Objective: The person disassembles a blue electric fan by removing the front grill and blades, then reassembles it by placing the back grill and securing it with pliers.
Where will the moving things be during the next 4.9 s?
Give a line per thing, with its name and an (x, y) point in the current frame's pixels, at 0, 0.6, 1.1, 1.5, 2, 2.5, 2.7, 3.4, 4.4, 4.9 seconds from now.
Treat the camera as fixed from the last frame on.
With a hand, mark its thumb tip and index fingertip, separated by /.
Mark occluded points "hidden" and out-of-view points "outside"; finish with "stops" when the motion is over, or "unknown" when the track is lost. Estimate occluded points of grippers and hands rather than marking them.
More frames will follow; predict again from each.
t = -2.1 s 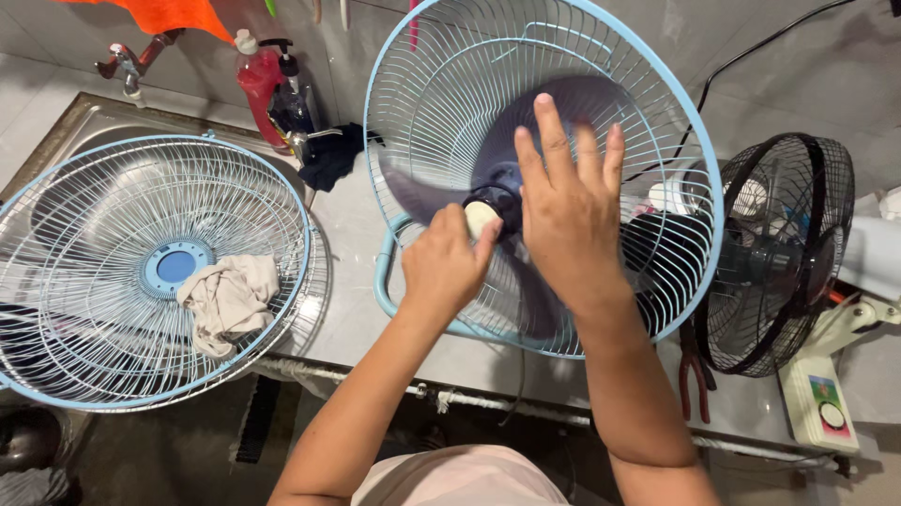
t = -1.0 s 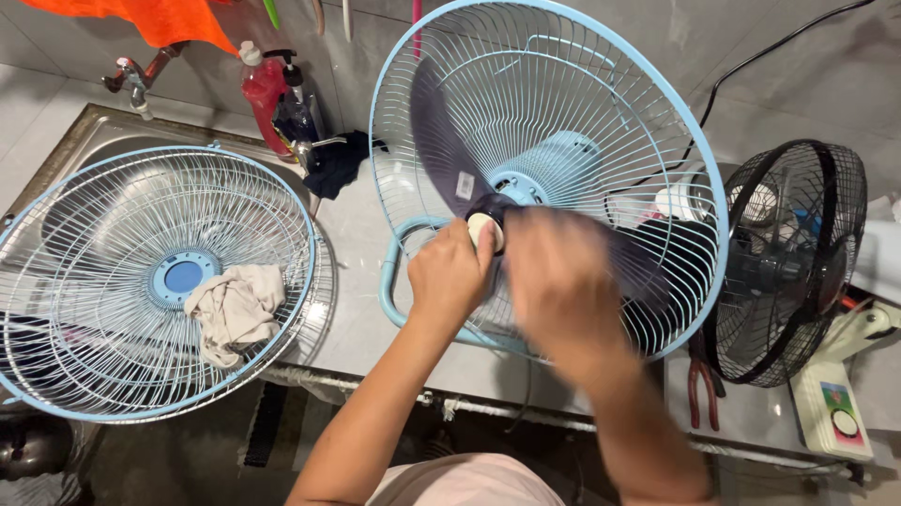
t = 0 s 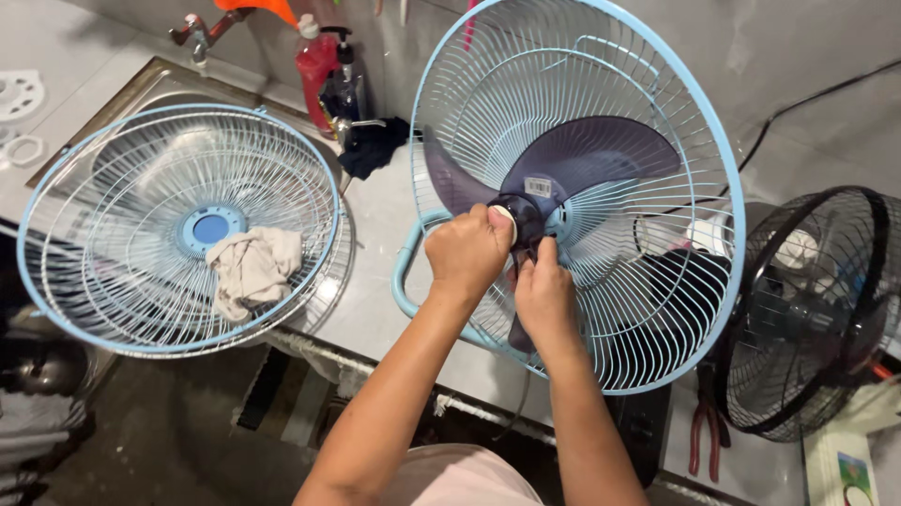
dark purple fan blade: (521, 215) (525, 210) (529, 189) stops
cream blade cap: (501, 225) (507, 220) (503, 191) stops
light blue front grill: (211, 229) (211, 229) (211, 229) (211, 229) (243, 215) (243, 220) (248, 222) (180, 212) (201, 195) (244, 126)
off-white rag: (255, 268) (255, 268) (255, 268) (255, 268) (250, 236) (244, 232) (266, 213) (292, 191) (234, 243) (234, 243)
left hand: (495, 210)/(483, 229) (492, 201)/(487, 232) (429, 217)/(421, 229) (116, 208)/(109, 224) (38, 195)/(24, 179) (49, 178)/(38, 174) (53, 181)/(64, 180) outside outside/(12, 142) outside/(22, 119)
right hand: (523, 257)/(532, 252) (517, 246)/(527, 245) (452, 274)/(458, 250) (251, 277)/(248, 248) (234, 260)/(224, 211) (244, 237)/(243, 199) (259, 221)/(271, 180) (298, 190)/(318, 154) (173, 207)/(172, 180) (328, 96)/(338, 85)

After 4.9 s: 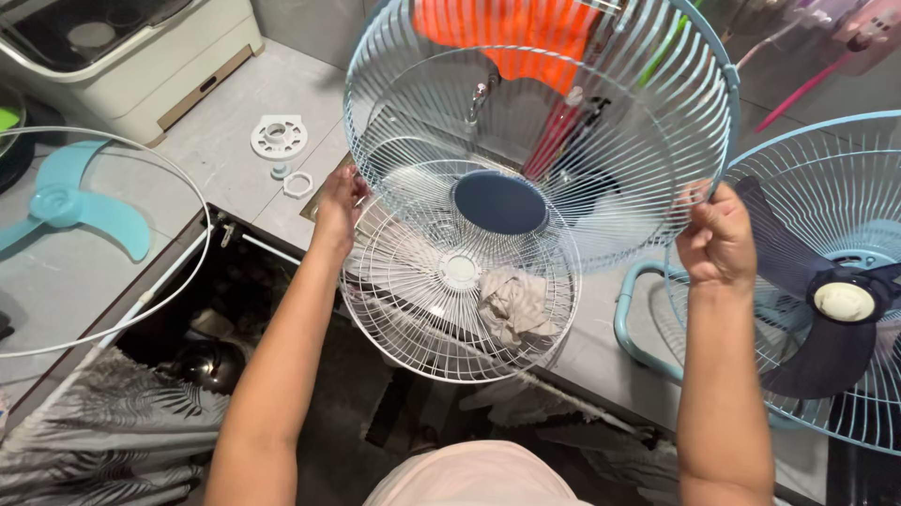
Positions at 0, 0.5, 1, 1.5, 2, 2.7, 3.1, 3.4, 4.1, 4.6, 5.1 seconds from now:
light blue fan body with rear grill: (824, 274) (824, 274) (824, 274) (824, 274) (824, 274) (824, 274) (824, 274) (824, 274) (824, 274) (821, 302) (835, 300)
light blue front grill: (507, 190) (532, 200) (615, 254) (785, 363) (790, 349) (769, 337) (771, 342) (766, 347) (749, 345) (753, 338) (761, 340)
left hand: (342, 170)/(355, 167) (354, 168)/(372, 184) (465, 227)/(473, 248) (603, 303)/(612, 304) (646, 339)/(659, 342) (644, 337)/(659, 347) (648, 337)/(665, 343) (652, 338)/(667, 343) (636, 196)/(638, 180) (703, 171)/(722, 170) (680, 181)/(700, 173)
right hand: (699, 205)/(700, 193) (709, 242)/(693, 240) outside outside outside outside outside outside outside outside outside

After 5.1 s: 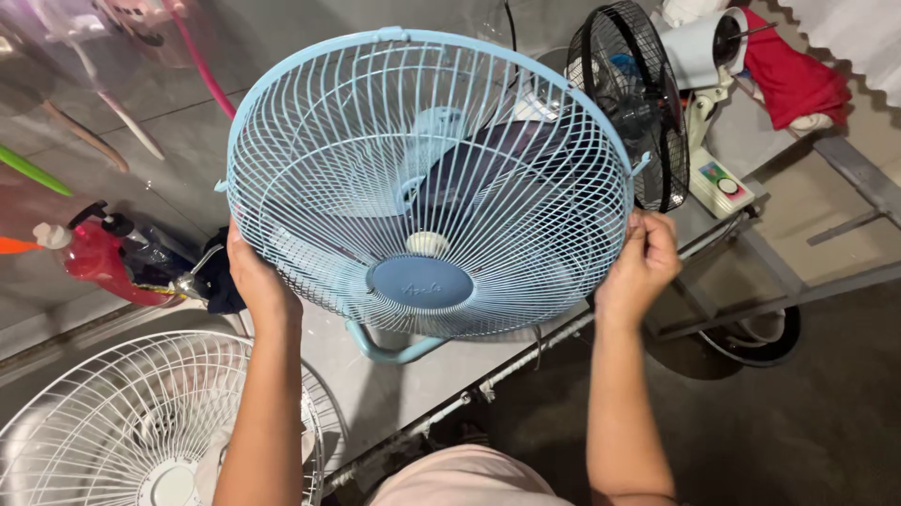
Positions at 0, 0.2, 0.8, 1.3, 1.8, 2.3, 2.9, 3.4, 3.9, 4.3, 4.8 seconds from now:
light blue fan body with rear grill: (427, 179) (430, 180) (456, 166) (472, 178) (480, 173) (503, 162) (530, 160) (525, 162) (504, 196) (472, 190) (459, 187)
light blue front grill: (420, 274) (420, 277) (437, 266) (435, 271) (441, 271) (460, 264) (461, 262) (452, 268) (395, 279) (416, 267) (418, 266)
left hand: (234, 236)/(244, 205) (216, 228)/(225, 196) (278, 206)/(236, 176) (243, 63)/(278, 79) (273, 82)/(276, 108) (320, 77)/(322, 48) (368, 56)/(375, 34) (350, 74)/(340, 49) (389, 347)/(391, 330) (433, 314)/(421, 301) (360, 305)/(364, 298)
right hand: (637, 216)/(631, 215) (656, 198)/(653, 180) (706, 182)/(703, 185) (656, 161)/(628, 160) (644, 154)/(625, 157) (654, 187)/(653, 149) (662, 148)/(645, 160) (644, 207)/(635, 177) (608, 126)/(615, 53) (455, 157)/(432, 61) (445, 157)/(409, 51)

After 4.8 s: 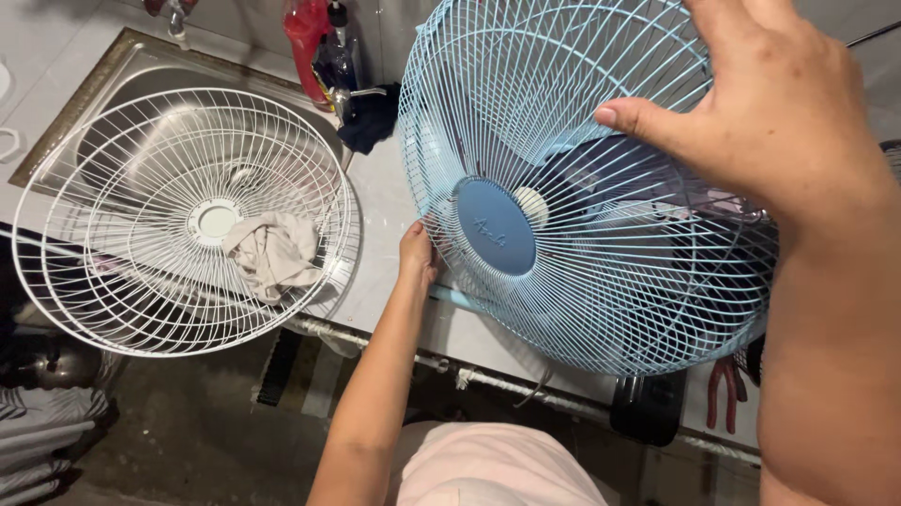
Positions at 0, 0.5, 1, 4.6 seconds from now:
light blue fan body with rear grill: (594, 171) (590, 171) (593, 165) (600, 204)
left hand: (431, 217)/(439, 216) (430, 215)/(445, 211) (434, 215)/(453, 209) (646, 98)/(614, 56)
right hand: (608, 116)/outside (597, 121)/outside (606, 122)/outside (557, 334)/(563, 328)

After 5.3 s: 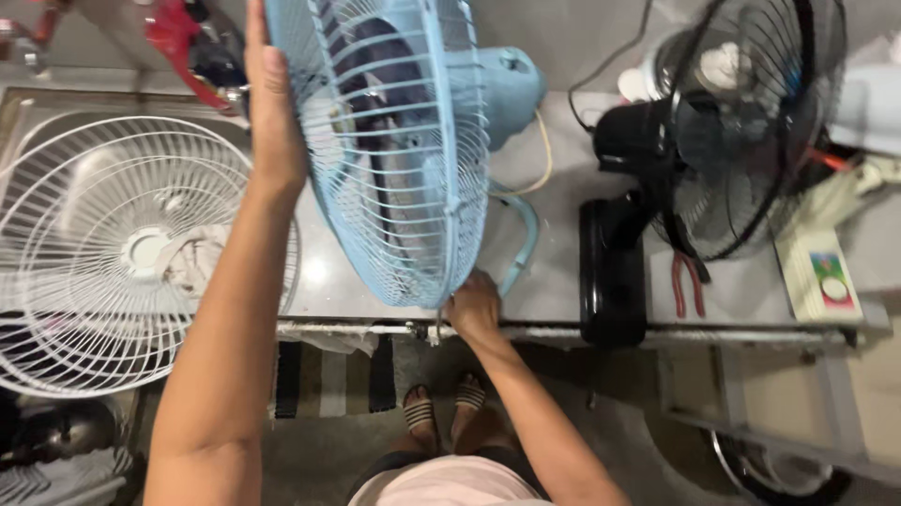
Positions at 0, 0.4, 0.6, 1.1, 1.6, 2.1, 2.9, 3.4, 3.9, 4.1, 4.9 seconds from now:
light blue front grill: (331, 141) (335, 143) (331, 164) stops
red-handled pliers: (684, 274) (680, 263) (676, 246) (643, 348) (473, 334) (476, 367) (487, 383) (489, 384) (495, 377) (495, 375) (521, 326)
left hand: (269, 58)/(254, 2) (271, 111)/(237, 64) (309, 205)/(274, 179) (368, 297)/(363, 281) (401, 308)/(402, 294) (410, 303)/(419, 295) (431, 303)/(432, 297) (430, 304)/(428, 308) (439, 300)/(433, 299) (441, 296)/(440, 299) (420, 319)/(407, 310)
right hand: (451, 290)/(455, 283) (670, 273)/(689, 265) (666, 258)/(686, 255) (636, 357)/(621, 343) (490, 350)/(472, 334) (477, 367)/(455, 359) (496, 375)/(468, 370) (495, 364)/(482, 373) (501, 358)/(490, 364) (502, 357)/(489, 364) (523, 329)/(520, 326)

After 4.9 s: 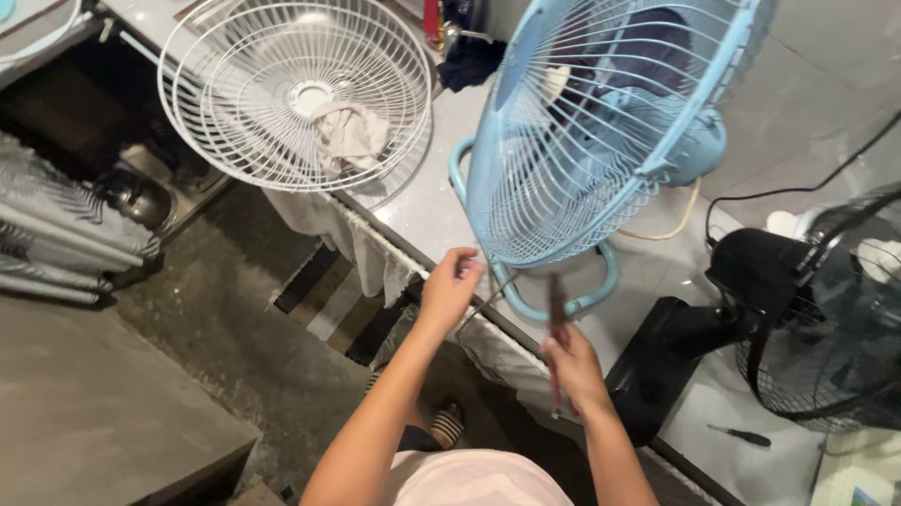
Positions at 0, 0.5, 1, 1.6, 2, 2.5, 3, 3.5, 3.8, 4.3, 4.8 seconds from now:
light blue fan body with rear grill: (633, 129) (633, 129) (633, 129) (612, 100) (613, 93) (614, 77) (609, 64) (638, 121) (623, 86) (618, 90) (601, 58)
light blue front grill: (524, 87) (524, 87) (524, 87) (503, 58) (508, 81) (510, 100) (503, 85) (533, 148) (517, 106) (512, 102) (497, 70)
red-handled pliers: (558, 330) (601, 318) hidden hidden hidden hidden hidden hidden hidden hidden hidden
left hand: (480, 265)/(473, 252) (472, 286)/(469, 264) (429, 107)/(427, 86) outside/(525, 20) outside/(510, 20) (460, 9)/(489, 16) (459, 3)/(488, 7) (458, 25)/(488, 35) (460, 102)/(473, 119) (462, 105)/(481, 118) (488, 237)/(501, 244)
right hand: (550, 341)/(548, 337) (575, 325)/(608, 304) (616, 272)/(635, 255) (530, 179)/(597, 177) (612, 213)/(660, 197) (712, 228)/(747, 224) (724, 152)/(744, 152) (798, 159)/(811, 168) (733, 123)/(753, 132) (765, 103)/(779, 121) (766, 150)/(787, 168)

